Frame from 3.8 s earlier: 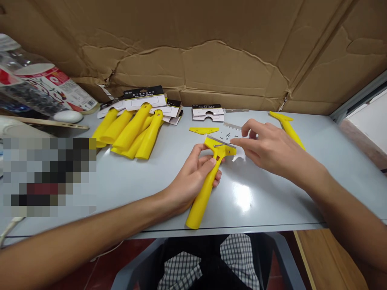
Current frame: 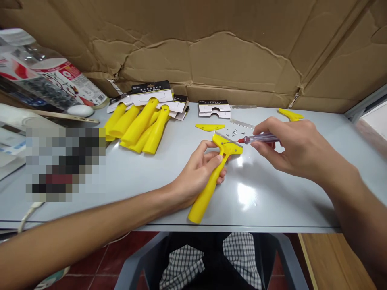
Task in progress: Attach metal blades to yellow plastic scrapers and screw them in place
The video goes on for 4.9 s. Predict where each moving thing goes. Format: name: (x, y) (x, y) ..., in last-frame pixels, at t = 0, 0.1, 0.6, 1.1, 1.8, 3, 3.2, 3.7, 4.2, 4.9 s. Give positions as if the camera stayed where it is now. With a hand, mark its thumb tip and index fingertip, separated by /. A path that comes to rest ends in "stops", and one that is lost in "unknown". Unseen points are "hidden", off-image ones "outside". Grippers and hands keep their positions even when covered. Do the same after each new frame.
right hand: (255, 144)/(256, 139) (258, 145)/(254, 138) (259, 145)/(254, 143) (256, 144)/(255, 142) (254, 146)/(257, 141) (259, 148)/(254, 139) (256, 144)/(256, 144) (257, 146)/(254, 145) (261, 149)/(253, 144) (260, 148)/(254, 142)

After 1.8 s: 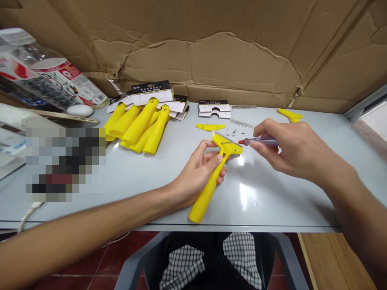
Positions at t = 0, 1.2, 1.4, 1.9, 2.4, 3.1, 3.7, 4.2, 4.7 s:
right hand: (254, 146)/(257, 141) (259, 148)/(254, 139) (256, 144)/(256, 144) (258, 146)/(254, 145) (261, 149)/(253, 144) (260, 148)/(254, 142) (261, 146)/(252, 141) (255, 148)/(255, 141) (253, 143)/(261, 145)

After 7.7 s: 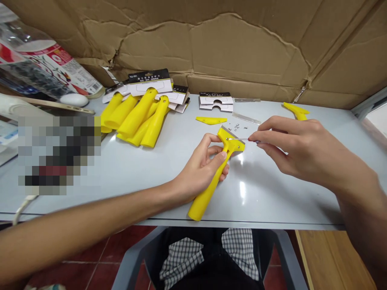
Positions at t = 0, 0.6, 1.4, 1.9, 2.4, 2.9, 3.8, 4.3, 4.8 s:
yellow scraper with metal blade: (214, 173) (212, 162) (218, 155) (231, 156) (234, 152) (246, 147) (242, 144) stops
small clear-handled screwdriver: (255, 140) (269, 120) (263, 121) (278, 124) stops
left hand: (231, 150)/(223, 146) (223, 140)/(221, 136) (226, 134)/(225, 132) (234, 136)/(230, 133) (209, 103)/(204, 97) (240, 125)/(221, 113) (225, 111)/(220, 107) (211, 106)/(205, 92) unknown
right hand: (263, 143)/(249, 146) (270, 123)/(260, 120) (267, 119)/(267, 112) (222, 159)/(226, 161) (229, 151)/(228, 154) (236, 145)/(230, 148) (240, 140)/(237, 131) (243, 140)/(239, 128) (243, 141)/(240, 129)

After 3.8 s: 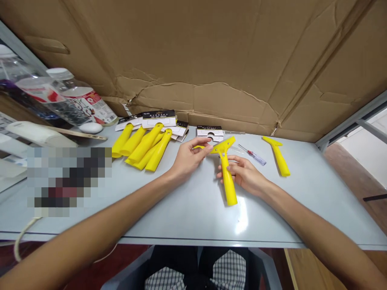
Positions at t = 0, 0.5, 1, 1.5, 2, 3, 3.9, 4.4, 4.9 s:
yellow scraper with metal blade: (227, 171) (228, 170) (228, 172) (229, 169) (252, 148) (239, 148) (233, 155) (230, 158) (225, 167)
black and white cardboard sleeve: (210, 131) (211, 131) (210, 131) (208, 132) (224, 163) (225, 164) (220, 170) (221, 173) (223, 177)
left hand: (214, 146)/(211, 141) (205, 136)/(201, 125) unknown
right hand: (225, 169)/(224, 160) (228, 169)/(226, 158) (228, 169)/(226, 158) (230, 165)/(228, 155) (254, 143)/(256, 137) (240, 149)/(247, 144) (234, 155)/(242, 147) (232, 158)/(240, 146) (226, 165)/(228, 155)

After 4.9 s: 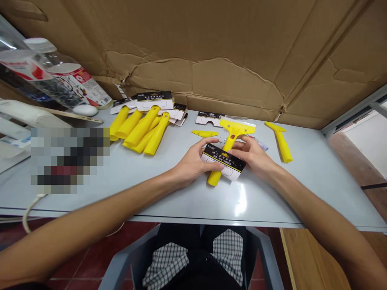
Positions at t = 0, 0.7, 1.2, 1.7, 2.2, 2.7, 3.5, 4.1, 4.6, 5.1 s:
yellow scraper with metal blade: (226, 151) (214, 173) (216, 166) (214, 177) (220, 180) (213, 182) (218, 176) stops
black and white cardboard sleeve: (223, 161) (221, 153) (211, 141) (208, 143) (220, 149) (217, 153) (220, 150) stops
left hand: (226, 167)/(220, 140) (224, 159)/(215, 131) (214, 143)/(196, 128) (212, 143)/(211, 135) (215, 147)/(215, 147) (208, 149)/(210, 143) (215, 156)/(215, 150) (203, 167)/(202, 151) stops
right hand: (227, 148)/(229, 139) (235, 133)/(231, 139) (214, 170)/(215, 147) (219, 154)/(218, 145) (230, 140)/(236, 152) (230, 152)/(230, 147) (232, 148)/(229, 145) (238, 165)/(243, 149) stops

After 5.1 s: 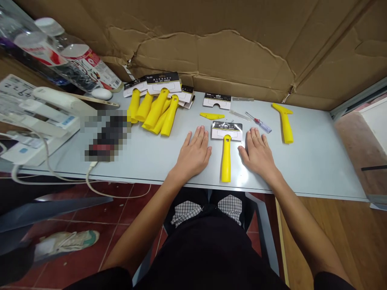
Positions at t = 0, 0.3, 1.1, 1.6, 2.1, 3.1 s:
yellow scraper with metal blade: (226, 154) (226, 154) (224, 144) (185, 121) (150, 96) (145, 101)
black and white cardboard sleeve: (227, 130) (227, 130) (225, 134) (187, 103) (154, 78) (154, 80)
left hand: (210, 147)/(210, 130) (210, 147)/(211, 131) (222, 157)/(225, 141) (186, 129)/(191, 113) (158, 97)/(154, 86) (206, 105)/(208, 96)

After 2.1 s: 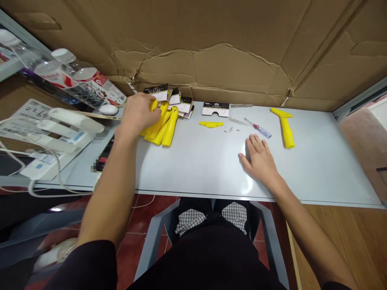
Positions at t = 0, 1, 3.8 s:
yellow scraper body without blade: (286, 128) (286, 128) (232, 168)
left hand: (160, 109)/(156, 100) (206, 114)/(207, 105) (212, 144)/(215, 142)
right hand: (241, 154)/(247, 139) (241, 155)/(245, 141) (233, 131)/(234, 130)

